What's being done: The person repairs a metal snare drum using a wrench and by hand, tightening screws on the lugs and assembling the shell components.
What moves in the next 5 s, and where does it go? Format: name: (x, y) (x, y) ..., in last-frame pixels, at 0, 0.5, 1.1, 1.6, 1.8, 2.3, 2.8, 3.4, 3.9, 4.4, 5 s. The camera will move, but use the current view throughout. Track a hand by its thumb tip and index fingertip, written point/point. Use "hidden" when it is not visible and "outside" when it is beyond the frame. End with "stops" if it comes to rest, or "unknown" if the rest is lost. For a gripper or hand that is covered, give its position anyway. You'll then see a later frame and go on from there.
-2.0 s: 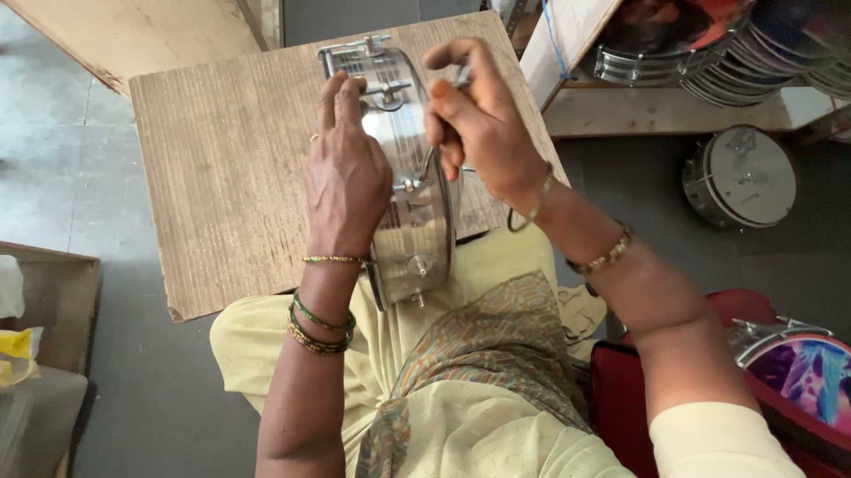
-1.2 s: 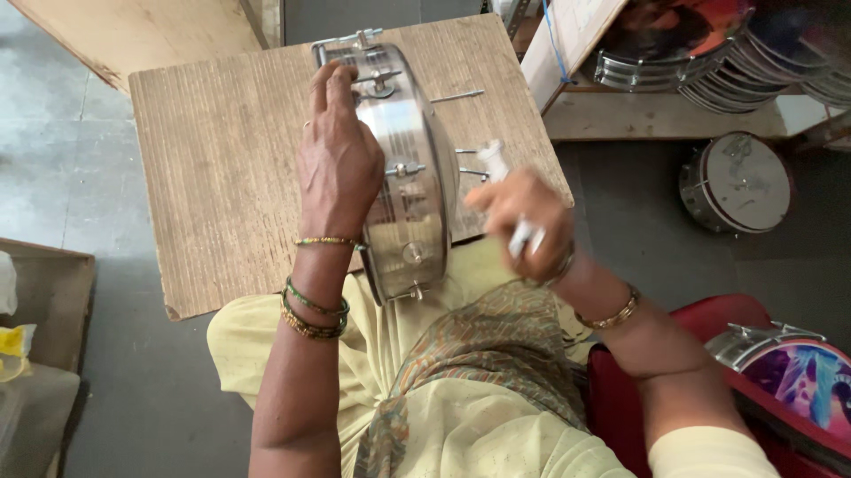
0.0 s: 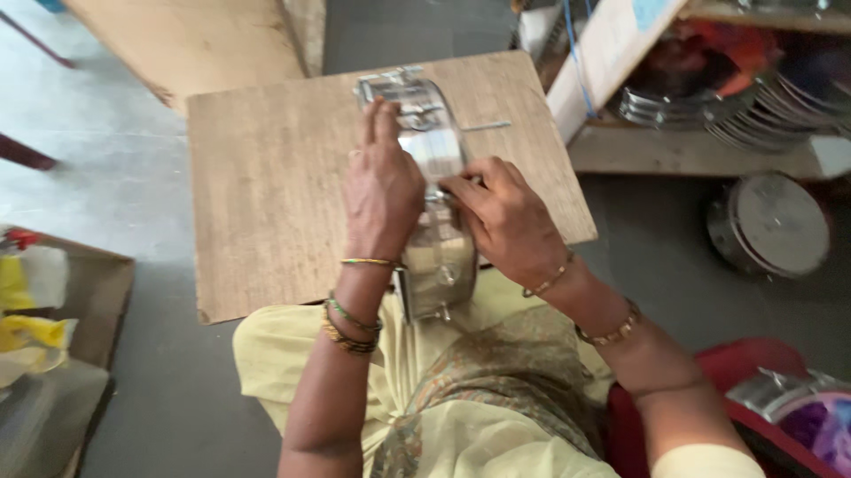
metal snare drum: (428, 206) (430, 210) (430, 213) (428, 211) (425, 208) (410, 215) stops
steel hook bolt: (433, 194) (441, 198) (442, 195) (436, 182) (429, 181) (394, 190) stops
left hand: (397, 153)/(395, 105) (402, 152)/(396, 107) (405, 147)/(398, 103) (395, 139)/(387, 99) (393, 139)/(373, 100) (377, 197)/(359, 171) (384, 194)/(362, 186) stops
right hand: (455, 205)/(443, 181) (455, 205)/(460, 184) (460, 203)/(453, 174) (458, 189)/(451, 169) (456, 184)/(443, 170) (437, 194)/(424, 172) (436, 200)/(434, 181) (424, 248)/(444, 173) (421, 227)/(444, 147) (418, 221)/(437, 143) (402, 213)/(422, 145)

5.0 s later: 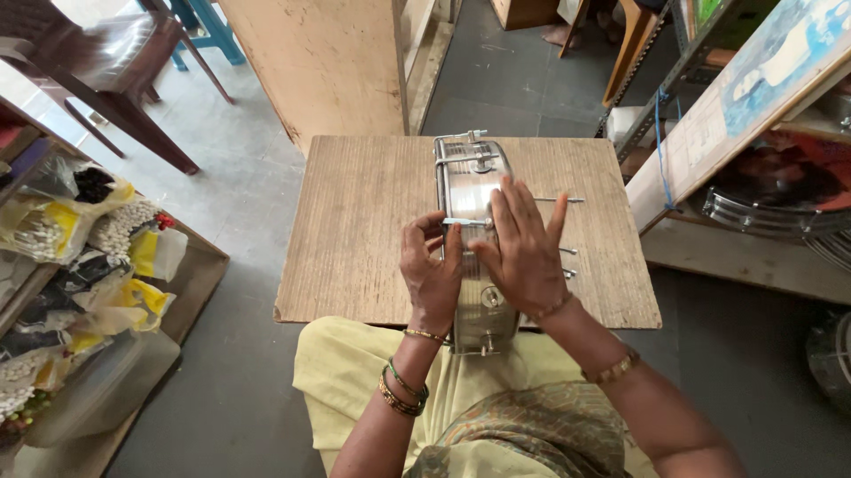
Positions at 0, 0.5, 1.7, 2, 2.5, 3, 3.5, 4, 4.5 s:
metal snare drum: (476, 246) (477, 244) (468, 244) (468, 244) (469, 242) (469, 244) (469, 245) (471, 245) (482, 230)
left hand: (457, 228)/(442, 216) (457, 224)/(442, 214) (439, 227)/(426, 220) (439, 229)/(426, 220) (440, 229)/(425, 220) (440, 229)/(425, 222) (441, 230)/(426, 221) (441, 229)/(427, 220) (448, 228)/(430, 219)
right hand: (470, 240)/(498, 188) (482, 245)/(505, 196) (495, 225)/(495, 210) (495, 224)/(492, 207) (494, 225)/(492, 207) (493, 227)/(496, 208) (497, 226)/(495, 209) (495, 225)/(490, 210) (544, 260)/(543, 247)

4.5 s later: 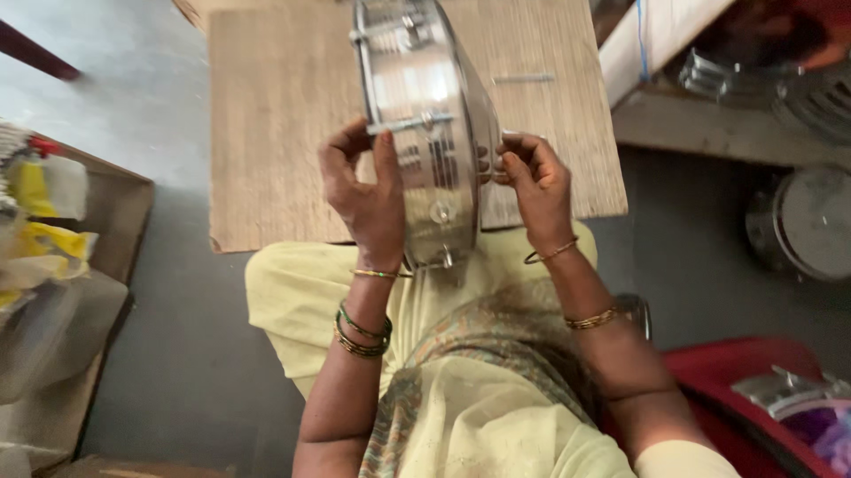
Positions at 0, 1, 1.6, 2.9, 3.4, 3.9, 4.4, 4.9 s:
metal snare drum: (428, 133) (434, 132) (431, 133) (457, 160) (403, 133) (403, 122) (446, 134) (439, 156)
open-ended steel wrench: (535, 172) (535, 172) (535, 172) (535, 172) (535, 172) (535, 172) (535, 172) (526, 189)
steel hook bolt: (408, 123) (410, 114) (409, 126) (375, 160) (526, 48) (529, 134) (531, 166) (531, 166)
left hand: (385, 135)/(361, 126) (382, 125)/(363, 118) (389, 139)/(358, 121) (446, 204)/(417, 160) (392, 179)/(342, 128) (380, 184)/(330, 134) (419, 186)/(377, 137) (412, 192)/(366, 140)
right hand: (506, 160)/(505, 144) (487, 214)/(483, 210) (444, 136)/(438, 96) (382, 167)/(375, 155) (520, 63)/(527, 54) (526, 136)/(529, 130) (537, 185)/(537, 187) (529, 194)/(536, 189)

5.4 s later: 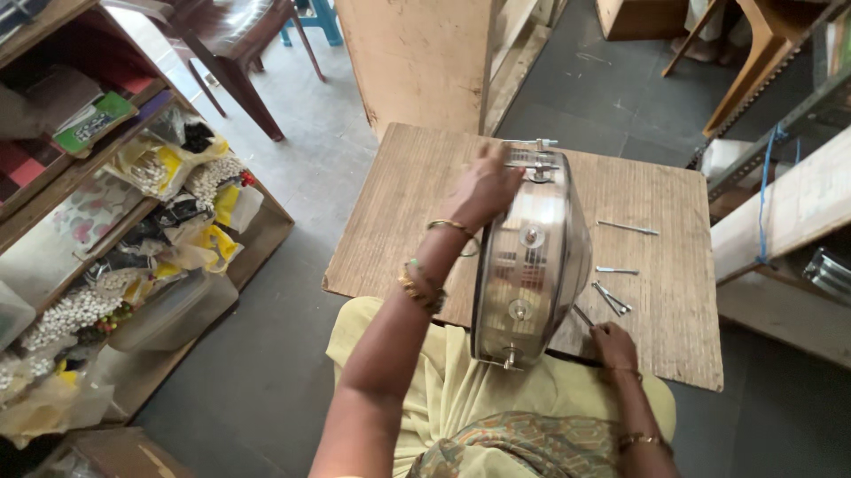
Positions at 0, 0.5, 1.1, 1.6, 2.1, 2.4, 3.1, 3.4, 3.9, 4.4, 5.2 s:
metal snare drum: (532, 255) (533, 289) (528, 269) (537, 256) (538, 241) (545, 247) (544, 243) (544, 245) (540, 244) (548, 241) (547, 240)
open-ended steel wrench: (585, 319) hidden hidden hidden (652, 265) (667, 262) (724, 207) (673, 238) (653, 247) (634, 205) (567, 190)
left hand: (523, 172)/(508, 146) (520, 240)/(511, 232) (503, 286)/(498, 272) (524, 228)/(504, 243) (535, 205)/(528, 151) (543, 187)/(536, 153) stops
right hand: (588, 325)/(589, 326) (553, 333)/(541, 332) (515, 271)/(498, 274) (577, 293)/(569, 292) (684, 267)/(685, 273) (707, 255)/(705, 268) (742, 247)/(747, 248) (667, 266)/(664, 242) (633, 239)/(645, 219) (648, 185)/(652, 177) (573, 159)/(573, 150)

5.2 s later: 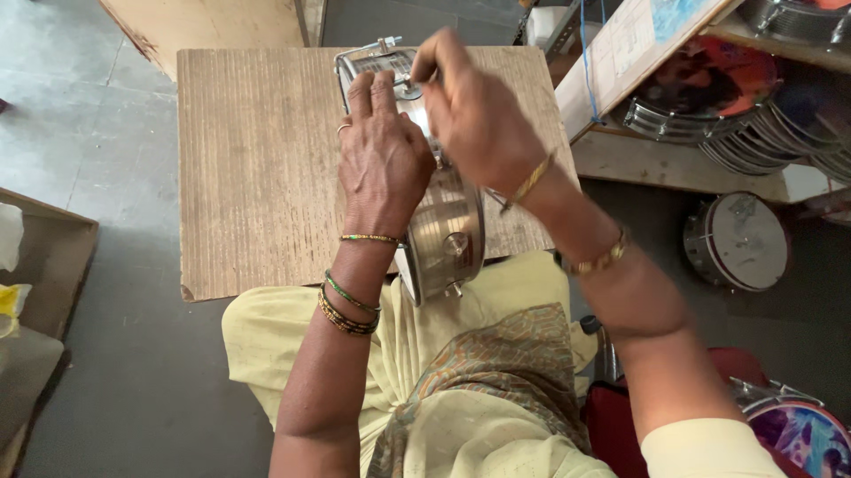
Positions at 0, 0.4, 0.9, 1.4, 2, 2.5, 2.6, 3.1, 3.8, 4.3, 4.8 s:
open-ended steel wrench: (436, 119) (482, 205) (441, 97) (429, 112) (479, 213) (439, 102) (436, 104) (482, 205) (442, 106) (509, 155) (431, 110)
right hand: (429, 75)/(426, 62) (483, 228)/(489, 234) (420, 54)/(408, 48) (408, 64)/(401, 64) (471, 228)/(484, 235) (414, 55)/(405, 50) (411, 59)/(404, 55) (488, 236)/(495, 244) (418, 54)/(407, 55) (518, 144)/(515, 136) (408, 57)/(398, 60)

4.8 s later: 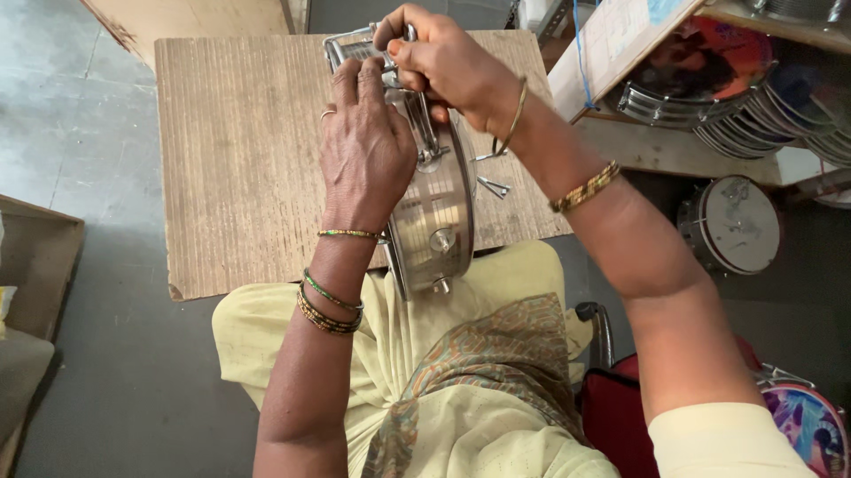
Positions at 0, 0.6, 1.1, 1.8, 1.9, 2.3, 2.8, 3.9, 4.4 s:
open-ended steel wrench: (420, 96) (503, 121) (438, 91) (447, 75) (430, 90) (439, 88) (451, 85) (438, 80) (432, 197)
right hand: (395, 39)/(385, 41) (520, 104)/(513, 82) (414, 45)/(408, 39) (435, 18)/(425, 20) (408, 32)/(397, 35) (431, 168)/(431, 174) (437, 27)/(425, 14) (420, 26)/(413, 29) (436, 219)/(432, 226)

